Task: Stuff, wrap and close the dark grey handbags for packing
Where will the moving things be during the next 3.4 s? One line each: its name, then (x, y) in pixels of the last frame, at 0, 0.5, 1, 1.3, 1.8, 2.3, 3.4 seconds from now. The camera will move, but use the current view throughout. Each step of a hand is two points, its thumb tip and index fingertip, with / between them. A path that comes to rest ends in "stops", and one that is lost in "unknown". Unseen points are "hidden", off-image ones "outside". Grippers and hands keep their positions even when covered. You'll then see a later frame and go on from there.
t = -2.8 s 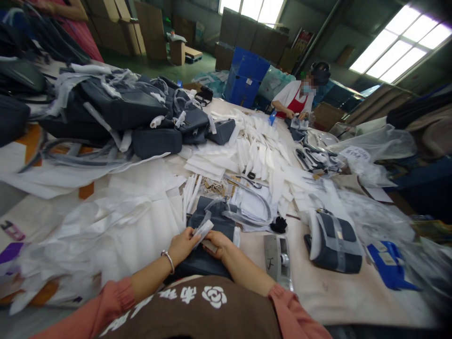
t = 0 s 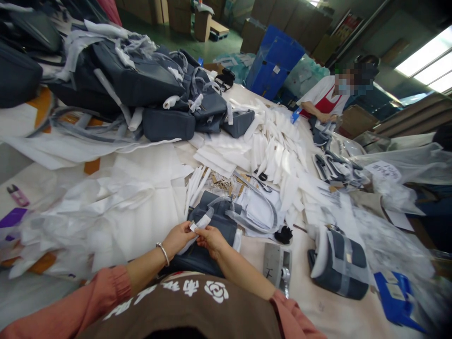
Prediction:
left hand: (201, 232)/(199, 229) (198, 229)/(199, 230) (194, 222)/(192, 234) (196, 221)/(193, 233) (200, 228)/(197, 231) (197, 228)/(194, 233) (200, 240)/(202, 231)

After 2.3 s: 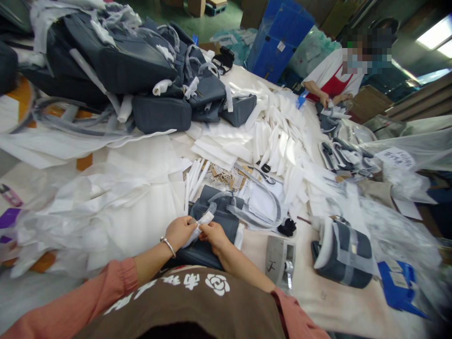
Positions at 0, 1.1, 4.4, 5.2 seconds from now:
folded grey strap with white foam wrap: (200, 225) (203, 224) (203, 228) (196, 237)
left hand: (197, 225)/(193, 230) (200, 237)/(201, 228) (203, 231)/(200, 236) (199, 238)/(197, 240)
right hand: (199, 227)/(199, 228) (202, 228)/(201, 229) (297, 320)/(302, 329) (204, 240)/(201, 240)

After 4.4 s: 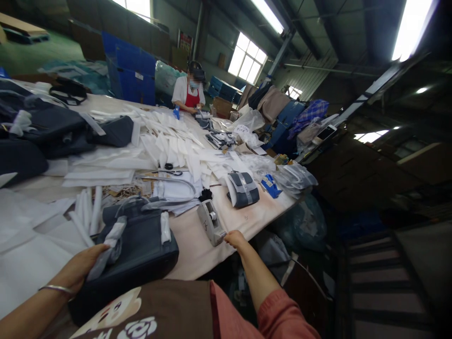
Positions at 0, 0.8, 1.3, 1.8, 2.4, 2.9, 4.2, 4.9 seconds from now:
folded grey strap with white foam wrap: (112, 241) (100, 250) (102, 248) (102, 249) (104, 246) (104, 251) (94, 255) (100, 247)
left hand: (111, 243)/(113, 251) (105, 248)/(108, 254) (107, 246)/(112, 251) (107, 248)/(113, 250) (105, 247)/(112, 250) (103, 245)/(111, 252) (94, 266)/(98, 260) (97, 273)/(95, 264)
right hand: (225, 240)/(227, 241) (111, 244)/(107, 247) (107, 248)/(102, 251) (108, 247)/(104, 248) (108, 246)/(107, 236) (114, 249)/(104, 239) (108, 247)/(94, 241) (183, 208)/(182, 204)

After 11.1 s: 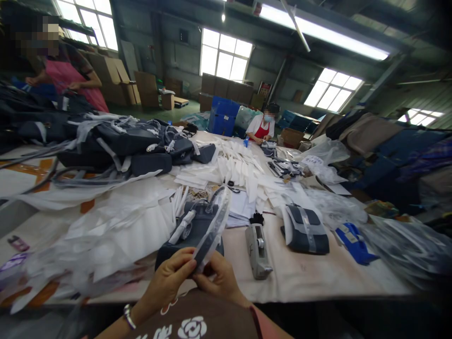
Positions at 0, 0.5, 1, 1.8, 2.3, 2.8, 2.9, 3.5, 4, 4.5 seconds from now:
long plastic-wrapped grey handle strap: (213, 232) (209, 238) (199, 237) (202, 240) (211, 245) (207, 249) (206, 250) (199, 246) stops
left hand: (196, 262)/(203, 261) (194, 288)/(200, 285) (194, 273)/(203, 269) (190, 281)/(197, 273) (192, 280)/(198, 278) (191, 306)/(200, 297) (190, 306)/(199, 299) (191, 278)/(199, 274) (192, 277)/(201, 275) (187, 291)/(194, 286)
right hand: (199, 274)/(195, 263) (207, 272)/(197, 278) (196, 284)/(194, 286) (194, 277)/(195, 274) (193, 285)/(192, 278) unknown

